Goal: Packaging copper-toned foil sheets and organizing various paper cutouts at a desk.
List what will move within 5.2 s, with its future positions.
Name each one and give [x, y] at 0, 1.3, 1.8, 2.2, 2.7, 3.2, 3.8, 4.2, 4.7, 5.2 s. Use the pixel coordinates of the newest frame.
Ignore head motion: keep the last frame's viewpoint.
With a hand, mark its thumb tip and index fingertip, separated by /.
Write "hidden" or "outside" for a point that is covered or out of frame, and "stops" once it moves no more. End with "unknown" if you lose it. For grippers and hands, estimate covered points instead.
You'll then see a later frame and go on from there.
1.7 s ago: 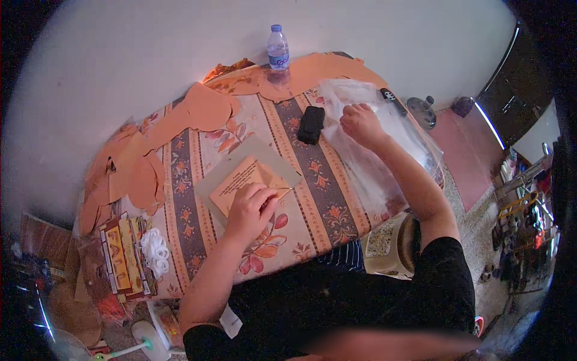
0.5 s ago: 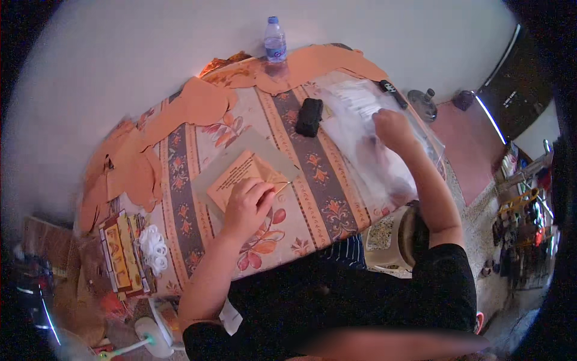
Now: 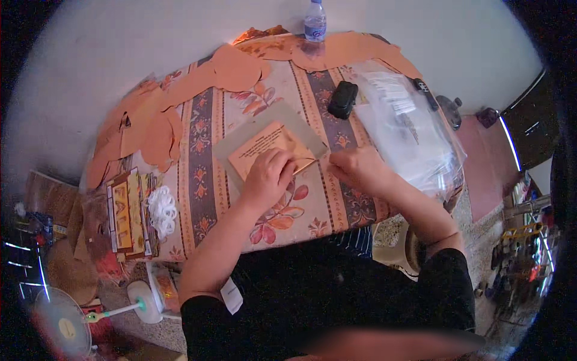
clear plastic bag with folded copper foil: [270, 149] [266, 150] [268, 155] [266, 157] [264, 159] [268, 156] [271, 167] [271, 197] stops
left hand: [293, 166]/[290, 157] [301, 174]/[308, 156] [264, 169]/[269, 151] [261, 182]/[261, 161] [264, 184]/[263, 159] [267, 191]/[263, 161] [275, 229]/[277, 208] [272, 243]/[270, 237] [265, 237]/[261, 231] [255, 231]/[249, 225]
right hand: [332, 168]/[341, 164] [326, 162]/[328, 155] [330, 162]/[325, 155] [298, 201]/[288, 193] [289, 207]/[279, 200] [374, 138]/[370, 142] [361, 198]/[368, 194] [349, 230]/[337, 213] [337, 206]/[338, 200] [324, 199]/[327, 191]

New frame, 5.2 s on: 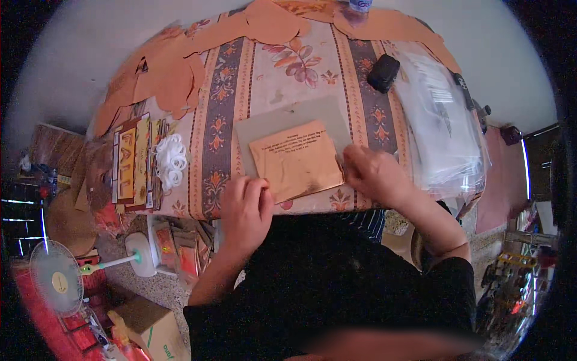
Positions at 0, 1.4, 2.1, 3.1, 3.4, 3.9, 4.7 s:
clear plastic bag with folded copper foil: [293, 157] [275, 96] [259, 102] [187, 260] [180, 252] [190, 260] [190, 260]
left hand: [270, 193]/[265, 186] [223, 97]/[226, 99] [219, 98]/[223, 91] [203, 273]/[200, 269] [171, 269]/[175, 265] [244, 239]/[247, 237] [208, 235]/[208, 232]
right hand: [348, 171]/[353, 163] [330, 106]/[327, 90] [331, 106]/[327, 100] [350, 105]/[346, 108] [356, 103]/[353, 105] [335, 104]/[333, 104] [319, 129]/[317, 130]

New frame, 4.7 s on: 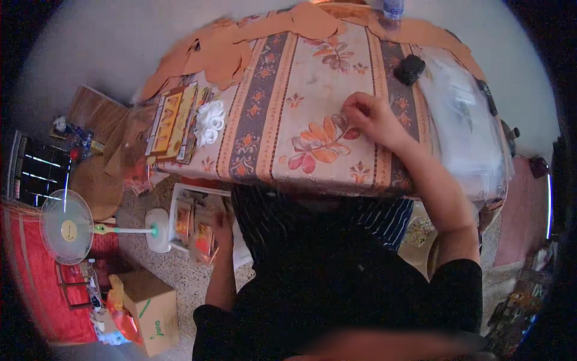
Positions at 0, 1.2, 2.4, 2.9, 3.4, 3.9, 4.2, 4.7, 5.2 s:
copper foil letter A balloon: [219, 54] [219, 54] [219, 54] [219, 54] [222, 56] [214, 56] [216, 47] [161, 37] outside
left hand: [228, 215]/[229, 213] [266, 167]/[271, 146] [270, 165]/[273, 144] [250, 106]/[247, 100] [242, 89]/[235, 90] [225, 82]/[221, 85] [233, 82]/[226, 82] [126, 45]/[128, 47] [116, 17]/[116, 16]
right hand: [346, 111]/[344, 113] [351, 151]/[347, 122] [350, 147]/[345, 121] [345, 143]/[341, 117] [342, 141]/[342, 117] [268, 98]/[257, 76] [232, 88]/[224, 66] [252, 101]/[244, 86] [252, 95]/[244, 80]

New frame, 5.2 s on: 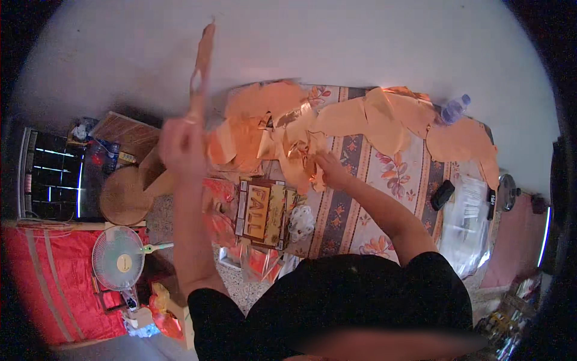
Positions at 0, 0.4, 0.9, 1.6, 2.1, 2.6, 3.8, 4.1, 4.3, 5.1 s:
copper foil letter A balloon: [200, 81] [312, 160] [367, 164] [373, 164] [371, 163] [366, 166] [372, 184] [379, 183] [386, 194] [375, 205]
left hand: [193, 123]/[191, 121] [351, 212]/[354, 202] [316, 219]/[317, 205] [306, 185]/[304, 177] [305, 181]/[303, 172] [287, 165]/[280, 156] [203, 156]/[196, 157] [284, 173]/[279, 159] [331, 218]/[336, 204] [325, 244]/[328, 229]
right hand: [320, 175]/[313, 159] [353, 188]/[348, 175] [398, 211]/[399, 205] [396, 217]/[398, 210] [394, 215]/[399, 215] [395, 217]/[397, 213] [390, 223]/[396, 204] [363, 223]/[365, 201] [366, 236]/[366, 216] [374, 149]/[376, 144]

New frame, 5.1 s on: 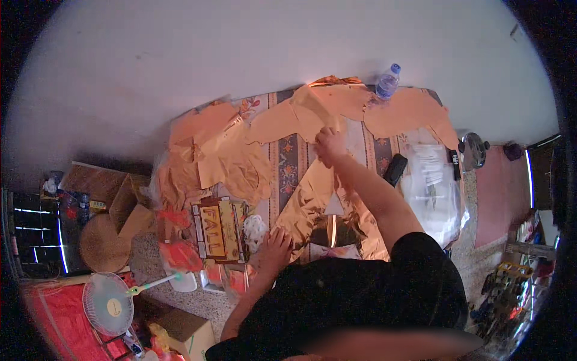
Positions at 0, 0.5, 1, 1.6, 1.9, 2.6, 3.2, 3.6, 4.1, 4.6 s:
copper foil letter L balloon: [308, 113] [329, 103] [315, 105] [311, 111] [310, 112] [305, 110] [330, 49] [318, 99] [333, 183] [339, 187]
right hand: [318, 145]/[319, 140] [361, 99]/[362, 100] [309, 135]/[309, 120] [286, 142]/[283, 135] [281, 141]/[281, 134] [289, 110]/[292, 108] [324, 16]/[323, 17] [329, 121]/[322, 123] [328, 240]/[325, 234] [319, 230]/[323, 206]

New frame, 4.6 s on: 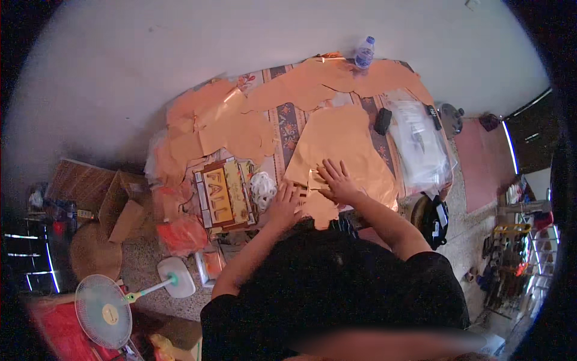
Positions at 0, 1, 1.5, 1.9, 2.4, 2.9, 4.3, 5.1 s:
copper foil letter A balloon: [361, 176] [364, 178] [364, 174] [365, 183] [363, 182] [363, 183] [353, 185] [353, 185]
left hand: [302, 211]/[298, 190] [284, 232]/[284, 218] [314, 185]/[313, 171] [310, 179]/[307, 156] [311, 179]/[308, 155] [315, 173]/[315, 152] [316, 178]/[315, 155] [318, 179]/[316, 156]

